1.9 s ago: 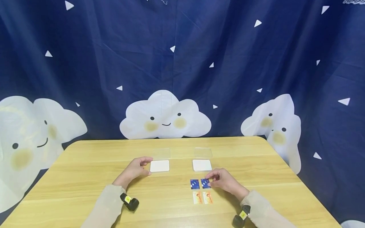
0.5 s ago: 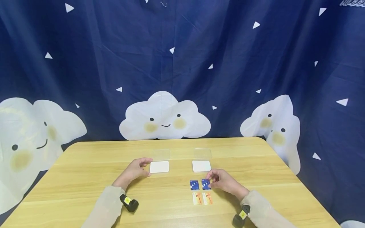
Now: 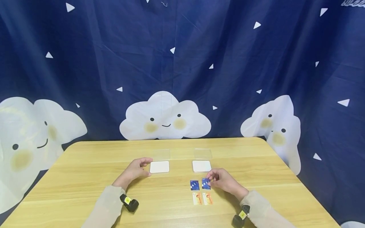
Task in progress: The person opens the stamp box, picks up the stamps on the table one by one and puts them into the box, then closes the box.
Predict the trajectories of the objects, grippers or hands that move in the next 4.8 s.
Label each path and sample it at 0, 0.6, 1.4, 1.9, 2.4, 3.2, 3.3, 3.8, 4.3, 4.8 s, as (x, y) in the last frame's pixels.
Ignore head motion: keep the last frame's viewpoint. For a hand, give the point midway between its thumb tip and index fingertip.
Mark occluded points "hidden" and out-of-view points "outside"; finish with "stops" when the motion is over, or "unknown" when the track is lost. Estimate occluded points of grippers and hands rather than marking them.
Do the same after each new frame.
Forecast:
blue stamp: (206, 184) (206, 183) (205, 181) (196, 175) (184, 171) (168, 166) (167, 166) (161, 164) (157, 164) (155, 167)
right hand: (207, 183) (207, 180) (206, 177) (198, 171) (184, 167) (168, 162) (167, 162) (161, 160) (157, 161) (156, 163)

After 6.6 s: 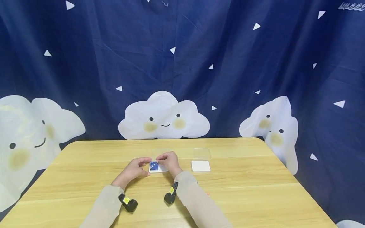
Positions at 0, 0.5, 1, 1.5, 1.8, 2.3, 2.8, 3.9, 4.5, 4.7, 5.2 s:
right hand: (155, 162) (155, 161) (156, 159) (159, 156) (164, 157) (173, 160) (182, 167) (194, 178) (196, 182) stops

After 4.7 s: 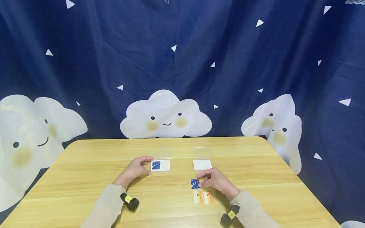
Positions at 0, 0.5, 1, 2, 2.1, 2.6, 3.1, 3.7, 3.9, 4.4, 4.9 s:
blue stamp: (196, 184) (196, 184) (195, 184) (195, 185) (195, 184) (194, 184) (195, 182) (195, 180) (195, 179) (192, 176) (186, 170)
right hand: (198, 183) (198, 184) (197, 185) (197, 185) (197, 185) (196, 182) (197, 179) (196, 177) (197, 177) (195, 173) (188, 168)

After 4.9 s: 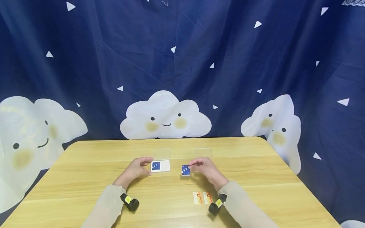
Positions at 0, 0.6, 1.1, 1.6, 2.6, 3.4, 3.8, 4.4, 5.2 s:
blue stamp: (186, 170) (174, 165) (169, 163) (167, 163) stops
right hand: (188, 168) (176, 162) (171, 161) (169, 161) (166, 163) (167, 163) (166, 163) (168, 161) (187, 163)

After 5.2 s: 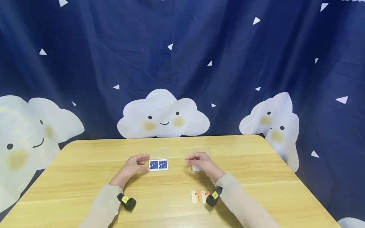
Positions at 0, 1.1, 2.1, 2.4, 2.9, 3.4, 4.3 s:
left hand: (148, 163) (174, 159) (192, 163) (193, 163) stops
right hand: (185, 162) (205, 180) (208, 189) (207, 190) (206, 194) stops

